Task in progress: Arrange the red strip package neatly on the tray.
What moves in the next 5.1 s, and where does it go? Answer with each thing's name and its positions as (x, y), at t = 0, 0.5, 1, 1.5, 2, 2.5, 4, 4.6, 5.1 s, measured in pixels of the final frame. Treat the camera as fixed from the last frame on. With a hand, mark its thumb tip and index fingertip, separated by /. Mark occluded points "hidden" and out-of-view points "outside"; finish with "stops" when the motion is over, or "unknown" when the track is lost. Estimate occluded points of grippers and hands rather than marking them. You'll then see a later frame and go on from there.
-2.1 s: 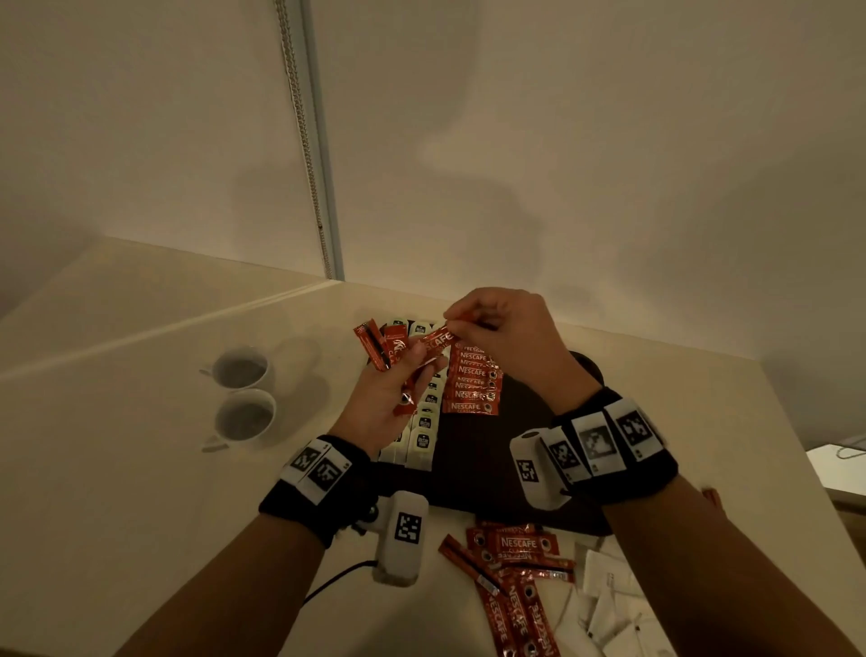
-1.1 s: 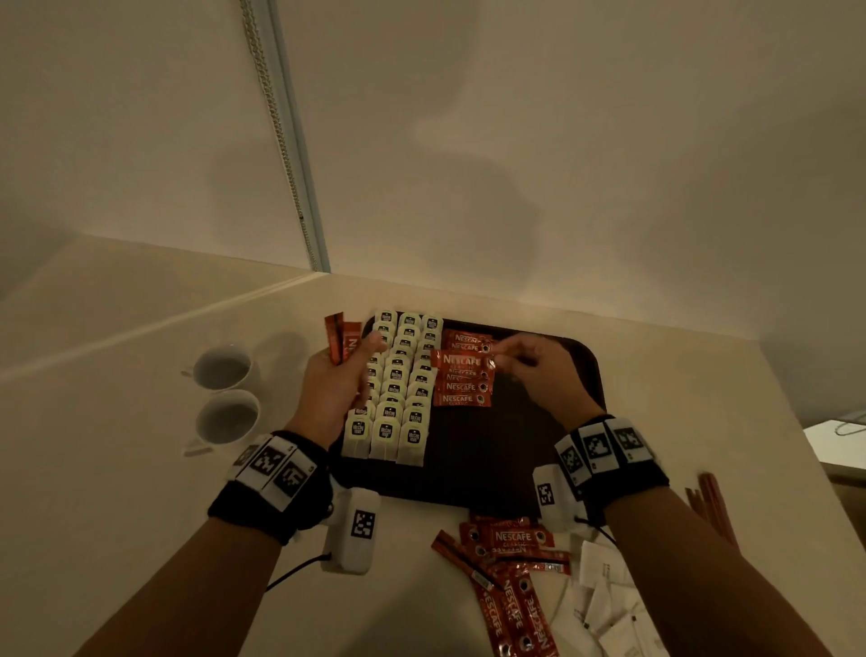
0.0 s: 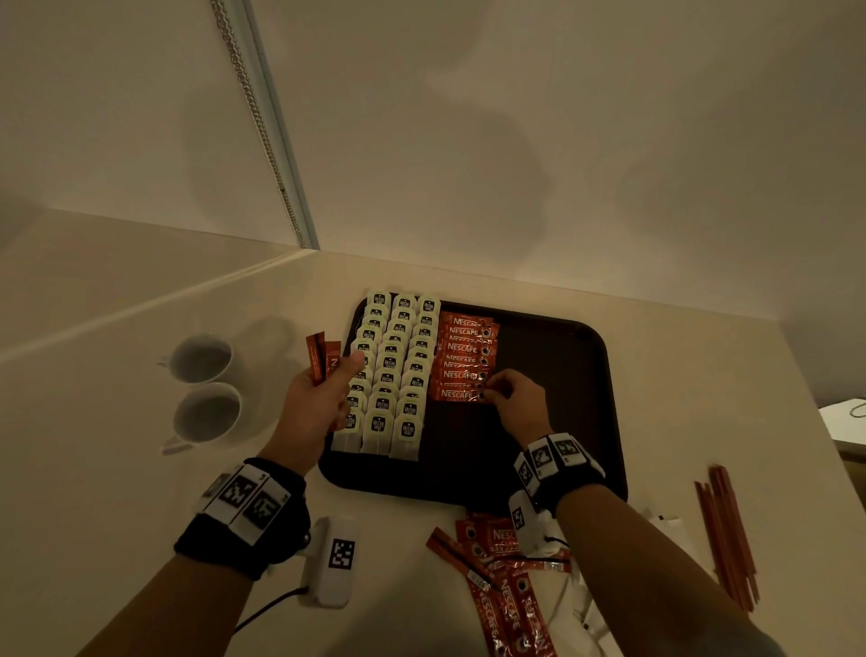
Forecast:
red Nescafe sachet: (333, 358) (369, 382) (390, 345) (395, 351) (414, 346) (434, 375) (452, 405) (452, 404) (459, 410)
red Nescafe sachet: (317, 356) (338, 359) (344, 339) (341, 351) (331, 335) (364, 352) (298, 348) (325, 355) (396, 359)
left hand: (356, 357)/(356, 374) (371, 370)/(387, 367) (398, 343)/(401, 342) (406, 352)/(415, 340) (398, 338)/(404, 333) (417, 362)/(417, 356) (349, 346)/(356, 348) (325, 328)/(347, 358) (393, 332)/(415, 346)
right hand: (488, 391)/(487, 383) (485, 391)/(487, 381) (413, 369)/(415, 357) (429, 329)/(425, 320) (456, 338)/(457, 330) (455, 377)/(449, 367) (457, 410)/(463, 391) (458, 410)/(464, 385) (387, 380)/(399, 320)

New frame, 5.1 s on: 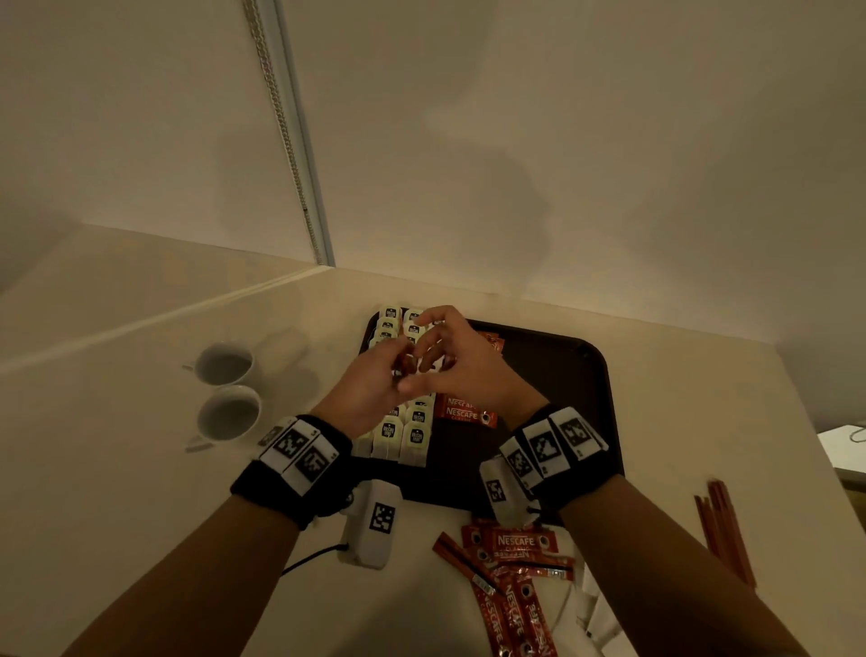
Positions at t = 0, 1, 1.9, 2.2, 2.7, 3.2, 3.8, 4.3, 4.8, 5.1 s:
red Nescafe sachet: (410, 363) (448, 342) (438, 343) (447, 349) (462, 370) (456, 373) (464, 423) stops
bunch of red Nescafe sachets: (507, 550) (507, 550) (507, 550) (507, 550) (507, 550) (507, 550) (507, 550) (507, 550) (507, 550) (481, 548)
left hand: (408, 339)/(427, 353) (423, 345)/(425, 328) (435, 340)/(434, 340) (430, 343)/(430, 334) (413, 360)/(417, 342) (416, 363)/(417, 355) (327, 480)/(341, 484) (305, 512)/(320, 517) (302, 516)/(317, 521) (395, 550)/(405, 540)
right hand: (402, 381)/(413, 328) (463, 356)/(466, 338) (454, 357)/(449, 347) (464, 361)/(461, 348) (492, 371)/(488, 361) (491, 380)/(488, 371) (491, 428)/(492, 421) (489, 423)/(496, 414) (487, 419)/(491, 414) (493, 546)/(489, 521)

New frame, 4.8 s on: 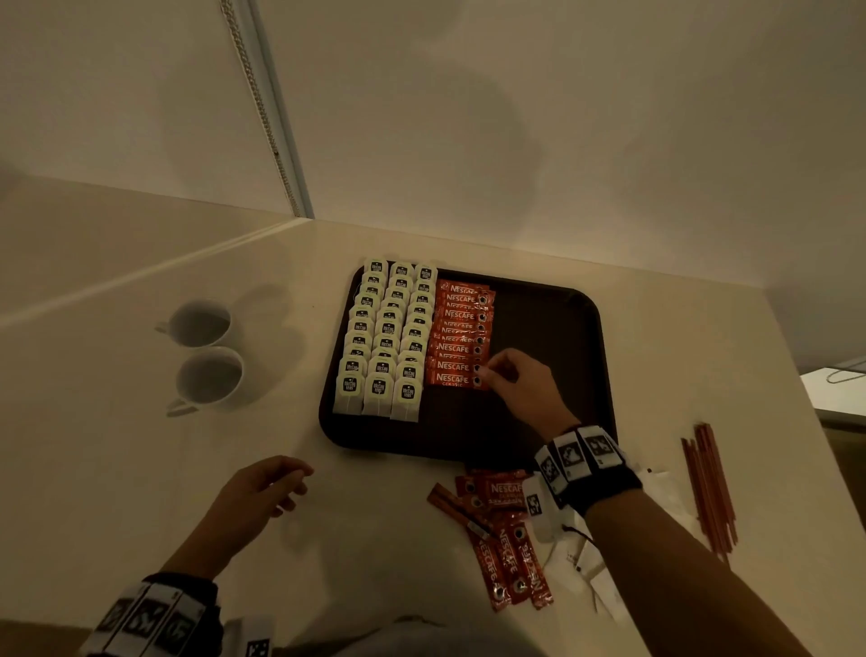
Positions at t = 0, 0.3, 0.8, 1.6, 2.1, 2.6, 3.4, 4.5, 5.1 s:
red Nescafe sachet: hidden hidden hidden hidden (470, 461) (410, 404) (439, 356) (426, 371) (452, 347)
bunch of red Nescafe sachets: (490, 497) (476, 496) (484, 490) (453, 500) (471, 443) (430, 411) (378, 310) (416, 291) (388, 312)
left hand: (295, 475)/(310, 479) (390, 503)/(400, 493) (466, 534)/(491, 509) (406, 476)/(411, 473) (437, 525)/(437, 511) (426, 374)/(462, 370) (418, 335)/(415, 325) (459, 333)/(454, 321) (419, 335)/(419, 328)
right hand: (480, 372)/(483, 367) (487, 494)/(482, 471) (492, 493)/(486, 473) (473, 507)/(466, 480) (478, 470)/(471, 439) (424, 404)/(419, 365) (468, 334)/(463, 329) (458, 311)/(453, 311) (479, 334)/(474, 328)

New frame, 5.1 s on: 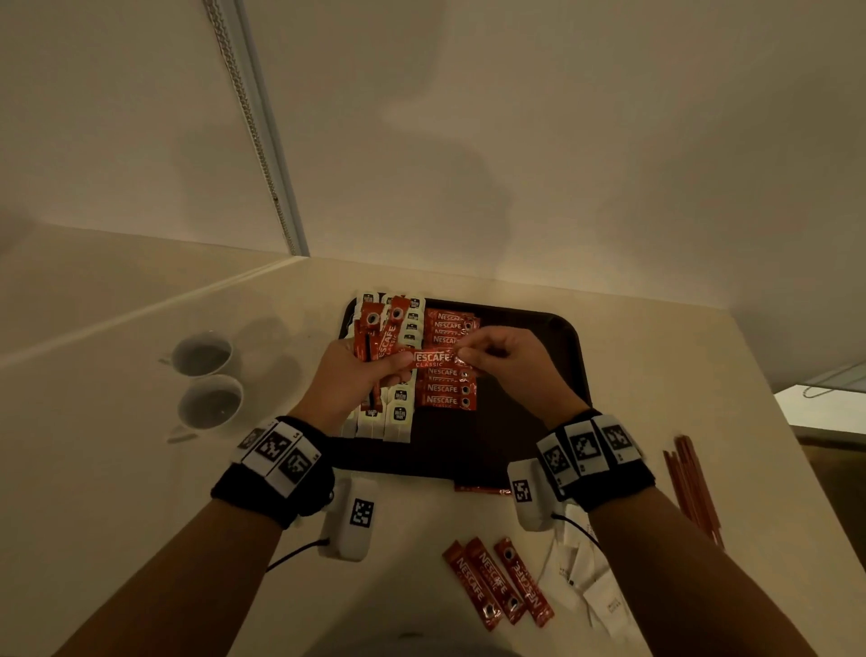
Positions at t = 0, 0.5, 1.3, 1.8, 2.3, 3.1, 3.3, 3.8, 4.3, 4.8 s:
red Nescafe sachet: (434, 358) (454, 394) (442, 404) (441, 405) (440, 402) (440, 402) (440, 402) (440, 402) (440, 402) hidden
red Nescafe sachet: hidden hidden (355, 403) (380, 405) (400, 352) (425, 351) (436, 338) (416, 326) (414, 323) (451, 401)
red Nescafe sachet: hidden hidden hidden hidden hidden hidden hidden hidden (377, 297) (320, 316)
red Nescafe sachet: hidden hidden hidden hidden hidden hidden hidden hidden (337, 315) (284, 329)
bunch of red Nescafe sachets: (379, 335) (330, 355) (339, 386) (353, 393) (358, 340) (362, 332) (376, 330) (387, 311) (358, 324) (311, 339)
left hand: (407, 354)/(407, 348) (334, 347)/(333, 371) (348, 377)/(361, 374) (377, 383)/(384, 373) (390, 335)/(393, 344) (408, 348)/(402, 346) (410, 345)/(405, 344) (424, 340)/(413, 322) (392, 320)/(389, 321) (333, 333)/(338, 341)
right hand: (462, 352)/(457, 346) (481, 392)/(475, 388) (470, 405)/(470, 397) (469, 405)/(471, 395) (399, 377)/(406, 359) (414, 369)/(410, 362) (426, 342)/(422, 332) (431, 344)/(425, 332) (439, 323)/(428, 313) (485, 401)/(481, 394)

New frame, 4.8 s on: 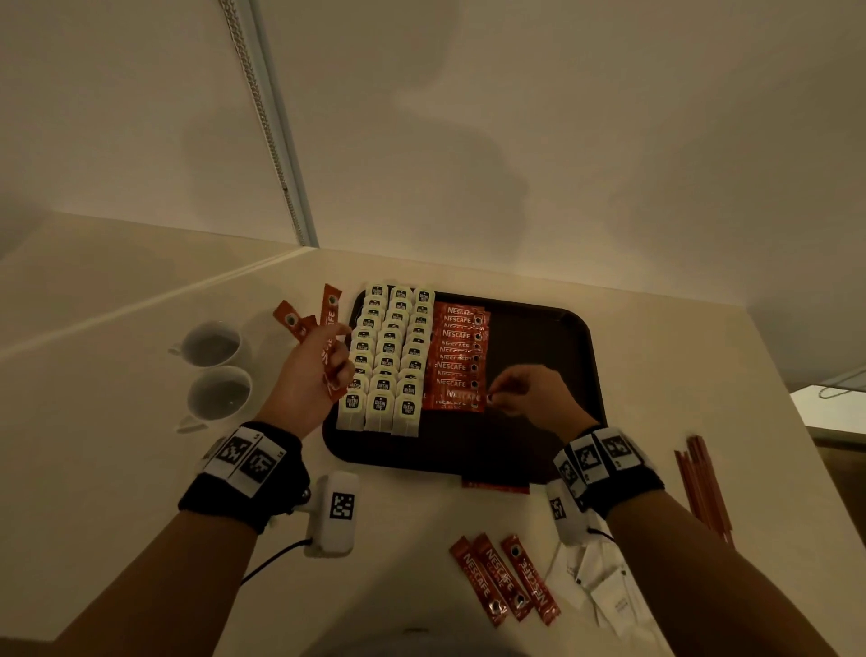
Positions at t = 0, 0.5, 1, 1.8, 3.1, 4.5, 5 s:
red Nescafe sachet: (460, 397) (451, 411) (451, 410) (454, 415) (454, 415) hidden hidden
red Nescafe sachet: (330, 309) (346, 333) (362, 346) (435, 328) (436, 360) (447, 424) (454, 427)
red Nescafe sachet: hidden hidden hidden (385, 307) (380, 316) (384, 352) (420, 344)
red Nescafe sachet: (294, 321) (309, 333) (329, 344) (352, 328) (351, 339) (351, 360) (377, 341)
bunch of red Nescafe sachets: (321, 332) (335, 350) (351, 359) (370, 331) (365, 336) (365, 364) hidden
left hand: (343, 326)/(347, 334) (353, 339)/(370, 342) (369, 348)/(381, 346) (410, 339)/(405, 330) (391, 334)/(391, 339) (381, 360)/(385, 364) (413, 353)/(412, 351)
right hand: (494, 398)/(491, 390) (477, 414)/(479, 404) (476, 414)/(481, 403) (443, 334)/(441, 316) (467, 360)/(461, 357) (473, 417)/(482, 408) (440, 321)/(442, 310)

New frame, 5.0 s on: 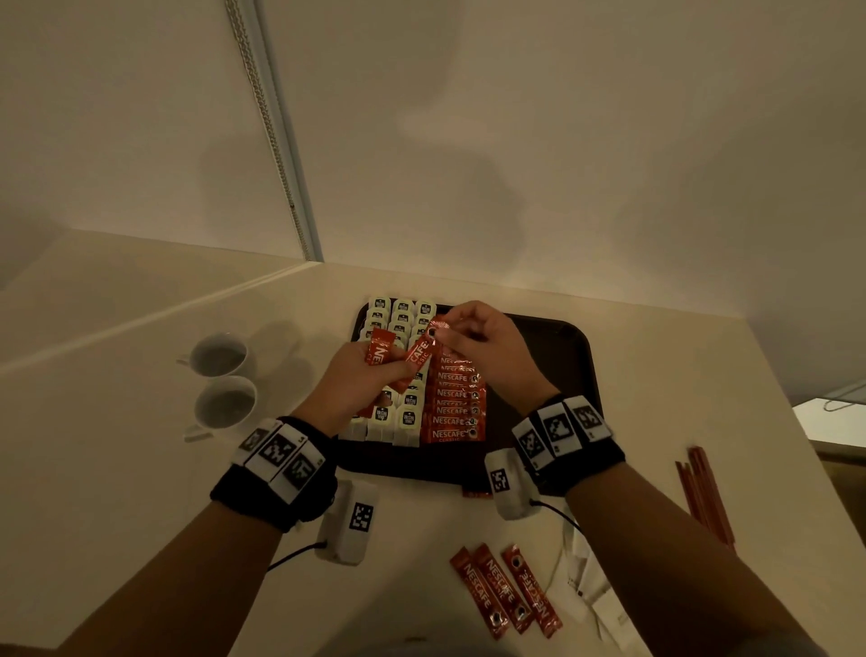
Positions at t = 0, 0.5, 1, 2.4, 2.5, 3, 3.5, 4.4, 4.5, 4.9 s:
red Nescafe sachet: (419, 354) (413, 342) (419, 346) (448, 439) stops
red Nescafe sachet: (379, 351) (362, 335) (357, 334) (346, 370) (352, 366) (414, 357) (418, 354) (423, 356) (428, 351) (433, 370)
left hand: (414, 363)/(412, 361) (414, 339)/(406, 333) (402, 338)/(408, 332) (348, 351)/(355, 353) (354, 348)/(360, 346) (414, 381)/(425, 376) (426, 385)/(427, 373) (424, 360)/(426, 349) (422, 356)/(422, 342) (414, 363)/(425, 354)
right hand: (440, 331)/(442, 321) (435, 342)/(427, 334) (450, 343)/(441, 337) (474, 440)/(477, 435) (473, 441)/(478, 434) (460, 373)/(457, 374) (431, 356)/(437, 341) (442, 345)/(439, 337) (452, 343)/(448, 335) (456, 371)/(453, 364)

